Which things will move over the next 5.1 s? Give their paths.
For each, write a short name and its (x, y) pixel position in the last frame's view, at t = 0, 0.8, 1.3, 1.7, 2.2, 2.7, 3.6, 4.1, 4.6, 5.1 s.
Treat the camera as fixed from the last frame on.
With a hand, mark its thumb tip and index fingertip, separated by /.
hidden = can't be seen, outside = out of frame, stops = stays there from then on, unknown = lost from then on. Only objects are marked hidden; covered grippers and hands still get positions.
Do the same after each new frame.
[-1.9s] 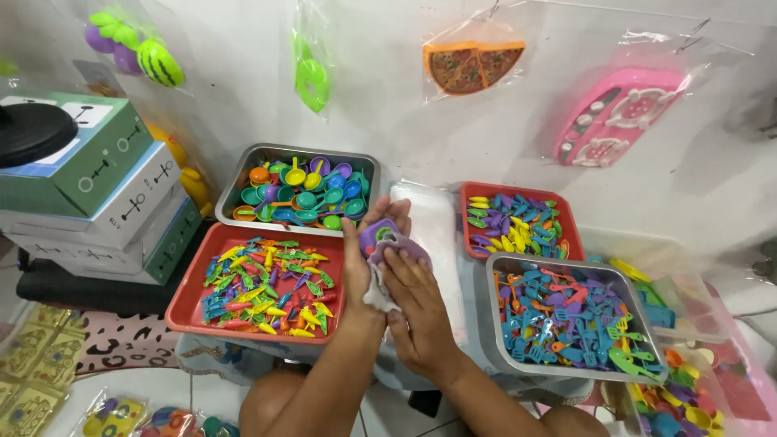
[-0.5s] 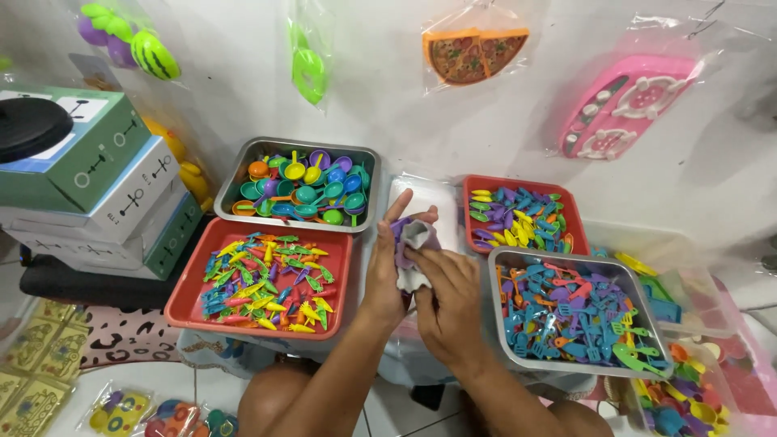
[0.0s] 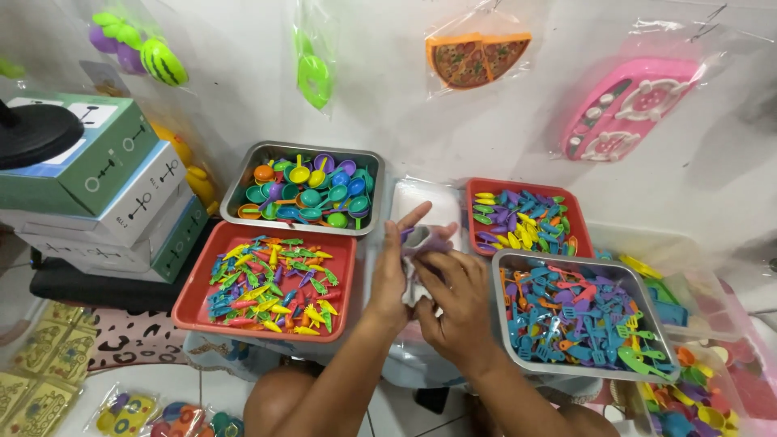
purple cleaning cloth: (421, 255) (424, 262) (428, 251) (419, 262) (412, 273) (426, 301) (489, 275) (450, 232) (445, 232) (440, 232)
purple toy stove with green burners: (406, 235) (413, 258) (417, 272) (402, 250) (393, 245) (406, 244) (415, 268) (420, 279) stops
left hand: (386, 225)/(427, 205) (399, 229)/(441, 214) (388, 226)/(426, 212) (363, 215)/(410, 205) (345, 213)/(398, 202) (370, 215)/(412, 204) (484, 259)/(479, 250) (434, 223)/(434, 209) unknown
right hand: (423, 298)/(411, 262) (428, 280)/(412, 251) (435, 265)/(432, 261) (424, 280)/(419, 267) (422, 283)/(406, 280) (435, 290)/(417, 297) (508, 261)/(507, 244) (769, 339)/(772, 335) (697, 385)/(712, 379) (730, 373)/(738, 381)

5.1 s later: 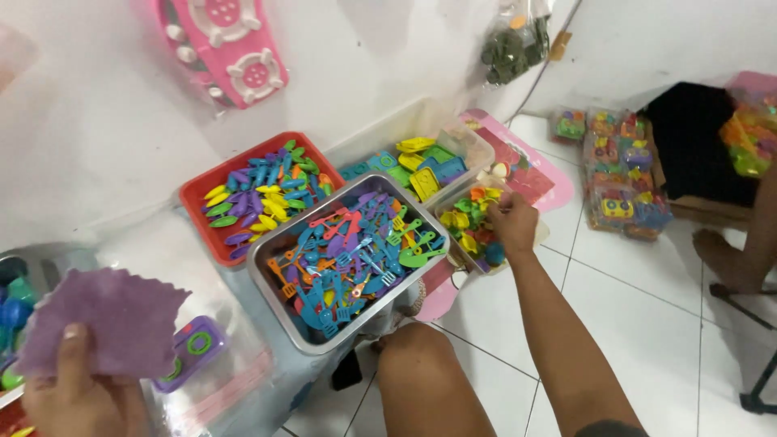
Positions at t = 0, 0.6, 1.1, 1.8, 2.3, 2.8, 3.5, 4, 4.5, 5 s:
purple cleaning cloth: (107, 323) (57, 350) outside (33, 368) (115, 337) (17, 359) (43, 356) (21, 356) (24, 350) (60, 345)
small yellow toy cup: hidden outside (11, 352) (71, 329) (60, 351) (34, 389) (150, 327) (127, 337) (127, 337) hidden
left hand: (66, 336)/(53, 318) (22, 345)/(46, 326) (4, 405)/(37, 376) outside/(30, 375) (91, 352)/(122, 316) outside/(86, 386) outside/(24, 340) outside/(23, 344) outside/(49, 354) (42, 368)/(74, 332)
right hand: (493, 207)/(501, 210) (52, 343)/(6, 319) (66, 355)/(43, 310) (105, 340)/(71, 280) (86, 375)/(90, 348) (79, 384)/(42, 348) (156, 340)/(162, 315) (251, 234)/(242, 222) (217, 241)/(223, 231) (134, 272)/(133, 264)

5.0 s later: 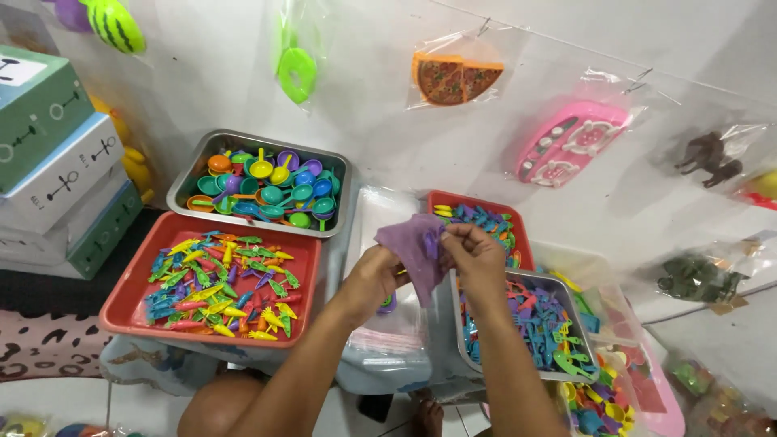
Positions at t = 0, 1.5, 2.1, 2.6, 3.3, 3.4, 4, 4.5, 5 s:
purple cleaning cloth: (415, 249) (412, 255) (409, 263) (413, 271) (399, 250) (398, 248) (389, 246) (389, 242) (362, 238)
small purple toy vegetable: (431, 244) (427, 248) (427, 248) (421, 250) (414, 251) (412, 252) (403, 246) (407, 240) hidden
left hand: (403, 254)/(421, 248) (411, 259)/(409, 243) (414, 260)/(408, 255) (419, 270)/(410, 271) (397, 251)/(397, 236) (398, 254)/(396, 236) (399, 261)/(390, 240) (389, 251)/(388, 233) (353, 225)/(354, 224)
right hand: (448, 237)/(447, 232) (425, 261)/(442, 234) (424, 263)/(427, 252) (433, 264)/(421, 253) (419, 260)/(419, 249) (413, 262)/(413, 247) (406, 257)/(406, 238) (415, 247)/(413, 234) (419, 274)/(421, 251)

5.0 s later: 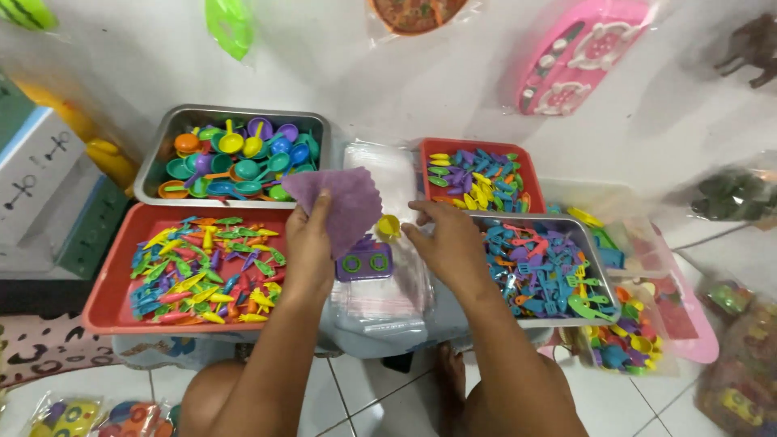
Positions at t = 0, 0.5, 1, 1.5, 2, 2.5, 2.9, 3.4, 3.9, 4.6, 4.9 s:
purple cleaning cloth: (340, 204) (391, 214) (390, 215) (398, 211) (373, 200) (418, 227) (416, 246) (401, 232) (387, 220) (394, 243) (393, 242)
blue toy cutlery set: hidden hidden (531, 203) (536, 204) (542, 223) (438, 231) (433, 242) (426, 256) (414, 218) stops
left hand: (326, 191)/(330, 189) (372, 198)/(384, 207) (371, 200)/(386, 207) (384, 205)/(402, 224) (357, 193)/(374, 201) (417, 242)/(429, 228) (424, 235)/(406, 255) (411, 221)/(407, 242) (373, 203)/(388, 223) (398, 225)/(405, 225) (393, 222)/(403, 225)
right hand: (410, 234)/(410, 209) (494, 250)/(486, 238) (546, 205)/(545, 189) (550, 202)/(550, 185) (545, 216)/(542, 198) (448, 221)/(452, 198) (435, 219)/(431, 209) (420, 237)/(411, 216) (433, 222)/(432, 203) stops

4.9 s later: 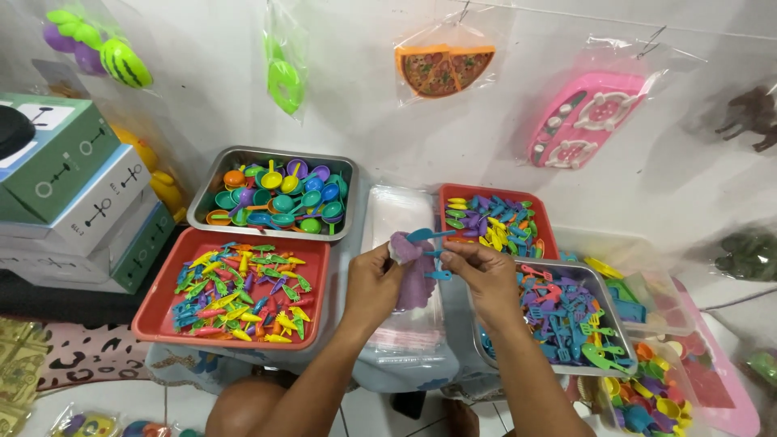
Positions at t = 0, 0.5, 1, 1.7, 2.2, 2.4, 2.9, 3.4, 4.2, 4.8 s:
purple cleaning cloth: (412, 271) (410, 273) (418, 268) (407, 265) (397, 261) (359, 245) (396, 263) (422, 272) (425, 292) (438, 270)
blue toy cutlery set: (433, 251) (425, 254) (435, 246) (433, 233) (416, 229) (411, 244) hidden hidden (372, 257) (372, 257)
left hand: (412, 253)/(421, 256) (419, 264)/(419, 263) (423, 254)/(420, 247) (414, 249)/(408, 242) (393, 238)/(397, 241) (346, 220)/(354, 223) (384, 264)/(401, 233) (393, 291)/(400, 233) (423, 293)/(418, 271) (410, 297)/(402, 281)
right hand: (443, 256)/(446, 242) (433, 259)/(430, 246) (448, 250)/(447, 237) (438, 256)/(443, 247) (432, 255)/(434, 245) (433, 260)/(431, 250) (405, 272)/(404, 266) (437, 274)/(443, 268) (437, 266)/(436, 259) (481, 231)/(481, 228)

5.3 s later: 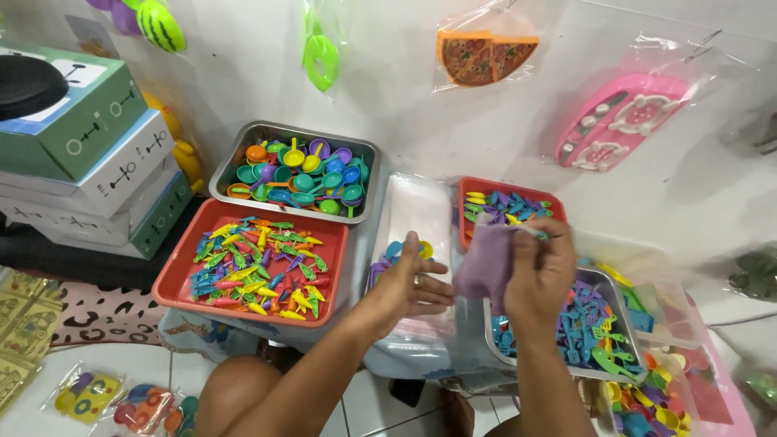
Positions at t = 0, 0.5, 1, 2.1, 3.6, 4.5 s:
purple cleaning cloth: (488, 261) (419, 298) (411, 316) (429, 285) (162, 188) (407, 231)
left hand: (405, 233)/(442, 271) (410, 240)/(439, 239) (385, 230)/(439, 252) (425, 262)/(435, 249) (153, 192)/(171, 185) (415, 243)/(421, 241)
right hand: (523, 230)/(521, 226) (443, 281)/(439, 273) (399, 290)/(403, 275) (448, 279)/(450, 229) (300, 190)/(291, 170) (423, 244)/(441, 215)

